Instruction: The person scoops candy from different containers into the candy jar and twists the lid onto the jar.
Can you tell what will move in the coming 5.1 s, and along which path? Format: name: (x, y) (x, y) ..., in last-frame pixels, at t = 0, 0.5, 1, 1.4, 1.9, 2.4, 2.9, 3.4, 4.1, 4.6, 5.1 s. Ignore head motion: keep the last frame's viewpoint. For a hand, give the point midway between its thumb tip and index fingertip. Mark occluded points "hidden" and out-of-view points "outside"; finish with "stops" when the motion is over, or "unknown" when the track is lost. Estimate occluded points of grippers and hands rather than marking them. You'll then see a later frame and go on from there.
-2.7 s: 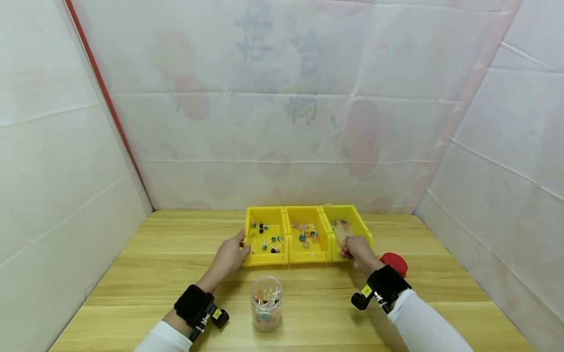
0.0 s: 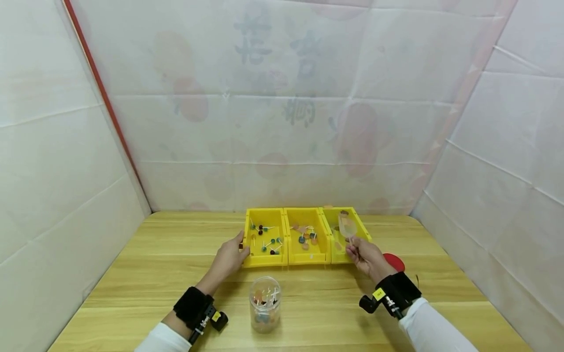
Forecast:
translucent plastic scoop: (347, 228) (348, 226) (349, 226) (350, 223) (349, 220) (338, 219) (337, 221) (329, 228) (318, 244) (309, 259) (303, 277)
left hand: (247, 241) (247, 240) (247, 241) (248, 240) (248, 241) (261, 260) (270, 283) (275, 298) (281, 295) stops
right hand: (355, 239) (357, 240) (359, 242) (361, 239) (362, 236) (356, 234) (360, 236) (357, 241) (351, 253) (347, 264) (340, 276)

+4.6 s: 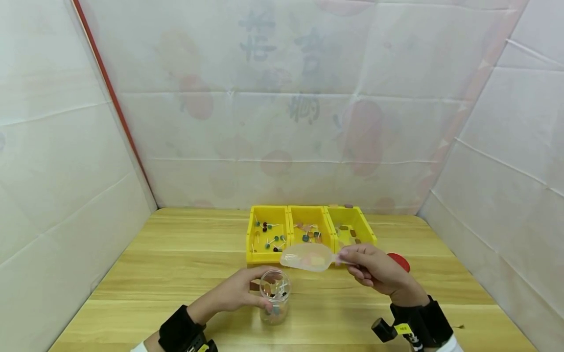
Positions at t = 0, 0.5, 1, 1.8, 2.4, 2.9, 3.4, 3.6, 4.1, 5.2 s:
translucent plastic scoop: (309, 257) (303, 275) (306, 276) (327, 248) (348, 227) (360, 233) (363, 241) (362, 242) (351, 235) hidden
left hand: (281, 292) (281, 288) (282, 289) (282, 292) (280, 285) (259, 247) (252, 235) stops
right hand: (348, 263) (340, 275) (343, 274) (366, 257) (377, 244) (384, 245) (382, 246) (380, 246) (367, 242) unknown

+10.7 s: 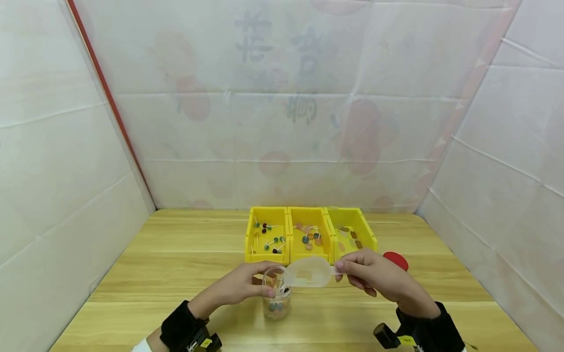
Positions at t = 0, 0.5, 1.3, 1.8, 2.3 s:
translucent plastic scoop: (309, 273) (312, 262) (323, 235) (326, 243) (315, 247)
left hand: (283, 281) (283, 281) (280, 274) (264, 242) (252, 234)
right hand: (344, 276) (347, 267) (340, 249) (339, 252) (330, 248)

